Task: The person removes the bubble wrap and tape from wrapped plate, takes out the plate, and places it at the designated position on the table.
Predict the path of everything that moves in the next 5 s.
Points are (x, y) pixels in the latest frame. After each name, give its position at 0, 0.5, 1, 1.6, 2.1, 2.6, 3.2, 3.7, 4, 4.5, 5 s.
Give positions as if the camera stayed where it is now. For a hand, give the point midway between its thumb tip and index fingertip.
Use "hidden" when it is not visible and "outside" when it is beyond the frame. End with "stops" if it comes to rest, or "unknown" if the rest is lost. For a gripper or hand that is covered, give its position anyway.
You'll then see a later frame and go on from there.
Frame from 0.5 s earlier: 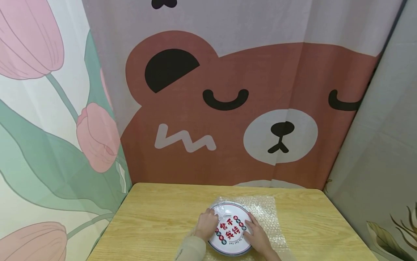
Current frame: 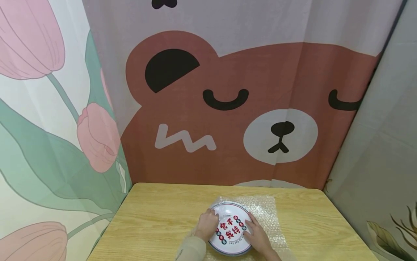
left hand: (218, 219) (218, 219) (216, 218) (213, 217) (210, 214) (207, 215) (203, 214) (200, 215) (200, 217) (199, 219) (196, 221)

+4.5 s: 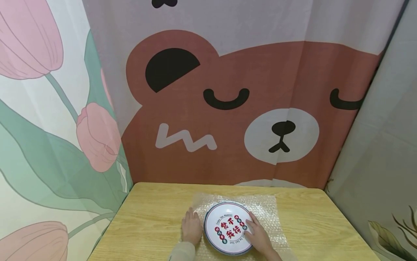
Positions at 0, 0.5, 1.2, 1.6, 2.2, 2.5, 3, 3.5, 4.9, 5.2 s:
left hand: (200, 219) (197, 220) (197, 223) (201, 220) (207, 223) (208, 226) (213, 229) (214, 232) stops

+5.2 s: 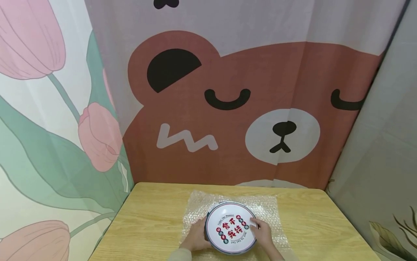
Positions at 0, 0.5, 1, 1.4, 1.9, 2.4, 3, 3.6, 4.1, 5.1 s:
white plate with red Chinese characters: (231, 228) (232, 227) (235, 226) (238, 226) (242, 225) (246, 225) (251, 224) (256, 225) (259, 224) (264, 224)
right hand: (254, 224) (255, 223) (258, 223) (261, 223) (265, 224) (270, 224) (274, 224) (277, 225) (282, 227) (288, 228)

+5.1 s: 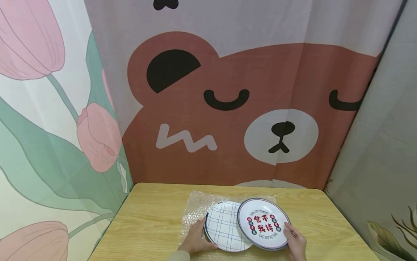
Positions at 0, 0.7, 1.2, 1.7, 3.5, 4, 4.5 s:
white plate with red Chinese characters: (264, 224) (269, 223) (274, 224) (278, 224) (296, 226) hidden hidden
right hand: (287, 228) (293, 229) (297, 230) (301, 232) (320, 235) unknown

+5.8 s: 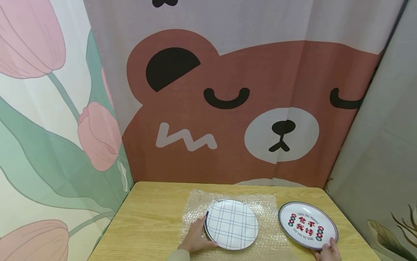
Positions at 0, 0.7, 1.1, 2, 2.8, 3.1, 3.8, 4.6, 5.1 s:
right hand: (335, 243) (335, 246) (332, 244) (325, 246) (322, 250) unknown

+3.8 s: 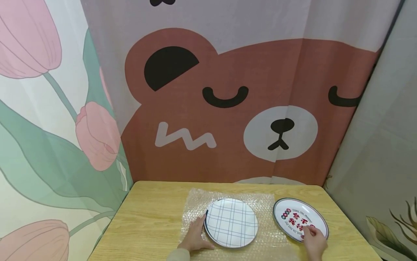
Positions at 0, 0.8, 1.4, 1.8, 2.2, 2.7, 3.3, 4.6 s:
right hand: (311, 230) (281, 222) (261, 223) (256, 225) (254, 225) (253, 225) (254, 226) (260, 223)

